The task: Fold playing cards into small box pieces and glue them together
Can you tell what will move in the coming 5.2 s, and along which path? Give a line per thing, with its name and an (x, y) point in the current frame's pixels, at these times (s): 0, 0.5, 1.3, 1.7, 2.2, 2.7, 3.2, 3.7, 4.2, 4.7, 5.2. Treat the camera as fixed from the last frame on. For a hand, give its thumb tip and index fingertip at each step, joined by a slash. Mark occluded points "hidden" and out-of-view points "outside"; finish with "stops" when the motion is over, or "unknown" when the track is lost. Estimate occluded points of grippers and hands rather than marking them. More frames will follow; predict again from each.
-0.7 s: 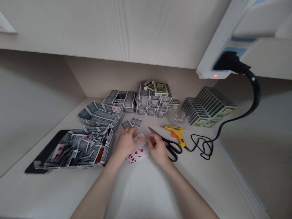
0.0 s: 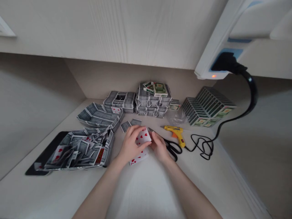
five of hearts playing card: (144, 136) (154, 133) (154, 133) (155, 133) (155, 133) (154, 133) (155, 132) (160, 132) (157, 136) (151, 139) (151, 136)
two of hearts playing card: hidden (143, 141) (143, 141) (143, 141) (143, 141) (143, 142) (142, 143) (154, 137) (152, 137) (152, 139) (151, 136)
left hand: (148, 141)/(146, 128) (149, 149)/(147, 129) (144, 144)/(144, 131) (144, 144)/(144, 131) (144, 143)/(145, 132) (142, 137)/(144, 135) (138, 137)/(143, 132) (145, 142)/(154, 143) (154, 148)/(152, 146) (154, 152)/(151, 132) (146, 137)/(143, 127)
right hand: (154, 133)/(147, 134) (160, 131)/(153, 130) (161, 131)/(154, 129) (162, 131)/(155, 129) (161, 131)/(155, 130) (160, 131)/(155, 131) (163, 129)/(154, 129) (163, 128)/(152, 128) (160, 131)/(150, 131) (158, 132)/(149, 132) (152, 134)/(150, 131)

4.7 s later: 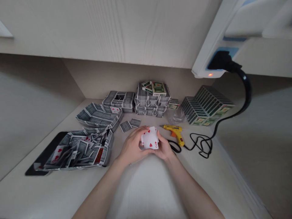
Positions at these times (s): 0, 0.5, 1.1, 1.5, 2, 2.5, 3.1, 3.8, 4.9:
left hand: (153, 151)/(149, 131) (145, 136)/(142, 126) (141, 134)/(140, 134) (141, 134)/(139, 135) (141, 133)/(142, 133) (144, 135)/(145, 136) (145, 135)/(142, 137) (143, 133)/(139, 141) (146, 136)/(142, 144)
right hand: (156, 131)/(148, 131) (150, 134)/(149, 131) (149, 135)/(146, 133) (148, 135)/(145, 135) (149, 135)/(147, 134) (150, 136)/(148, 137) (148, 138)/(146, 138) (145, 140)/(144, 143) (148, 138)/(147, 136)

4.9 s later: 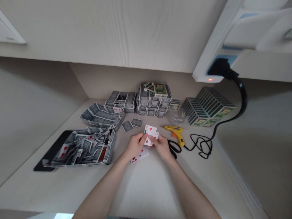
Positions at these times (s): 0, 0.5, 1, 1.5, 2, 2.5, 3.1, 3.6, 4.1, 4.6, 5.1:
left hand: (147, 136)/(144, 144) (144, 134)/(146, 135) (146, 137)/(147, 137) (151, 144)/(156, 137) (151, 145)/(155, 137) (146, 138)/(146, 139) (145, 136)/(145, 138) (150, 141)/(149, 144) (148, 136)/(146, 143) (147, 138)/(145, 146) (148, 136)/(146, 136)
right hand: (150, 138)/(149, 136) (153, 136)/(151, 134) (154, 135)/(151, 134) (157, 137)/(156, 135) (159, 135)/(157, 133) (154, 136)/(153, 133) (152, 137)/(150, 136) (154, 137)/(152, 139) (157, 132)/(150, 134) (153, 136)/(153, 142) (154, 136)/(154, 137)

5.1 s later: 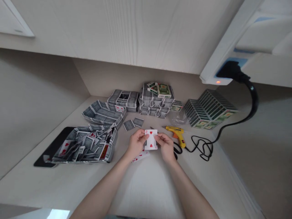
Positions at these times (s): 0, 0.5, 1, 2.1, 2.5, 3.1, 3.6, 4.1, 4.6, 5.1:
left hand: (150, 135)/(148, 136) (147, 134)/(147, 128) (145, 134)/(146, 128) (145, 134)/(147, 130) (144, 134)/(146, 131) (144, 134)/(147, 129) (144, 135)/(147, 131) (146, 134)/(148, 134) stops

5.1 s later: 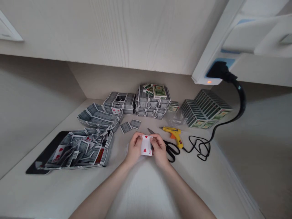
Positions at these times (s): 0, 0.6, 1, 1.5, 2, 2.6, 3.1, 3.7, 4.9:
left hand: (142, 138)/(144, 137) (143, 138)/(144, 140) (145, 138)/(146, 139) (145, 135)/(146, 132) (147, 139)/(151, 136) (147, 139)/(151, 137) (145, 137)/(148, 140) (145, 139)/(145, 144) (146, 136)/(146, 137)
right hand: (151, 138)/(150, 139) (150, 140)/(152, 142) (152, 137)/(151, 141) (150, 138)/(148, 141) (149, 142)/(148, 147) (149, 142)/(146, 146) (146, 143)/(143, 148) (146, 141)/(145, 149) (146, 140)/(143, 144)

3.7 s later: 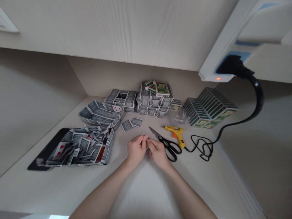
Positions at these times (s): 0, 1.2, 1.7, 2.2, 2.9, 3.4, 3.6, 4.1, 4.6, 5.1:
two of hearts playing card: (147, 148) (145, 145) (144, 136) (145, 136) (146, 135) (147, 137) (147, 138) (147, 140) (146, 143) (146, 145)
left hand: (147, 138)/(147, 143) (147, 135)/(148, 136) (147, 135)/(143, 134) (147, 136)/(145, 136) (145, 132)/(146, 134) (145, 135)/(147, 138) (143, 135)/(145, 137) (145, 135)/(146, 134) (143, 137)/(144, 137) (143, 136)/(144, 139)
right hand: (148, 140)/(146, 148) (148, 139)/(145, 143) (153, 135)/(151, 141) (153, 136)/(152, 128) (150, 137)/(152, 137) (152, 135)/(150, 134) (151, 136)/(150, 136) (151, 137)/(149, 136) (151, 138)/(149, 138) (154, 137)/(149, 137)

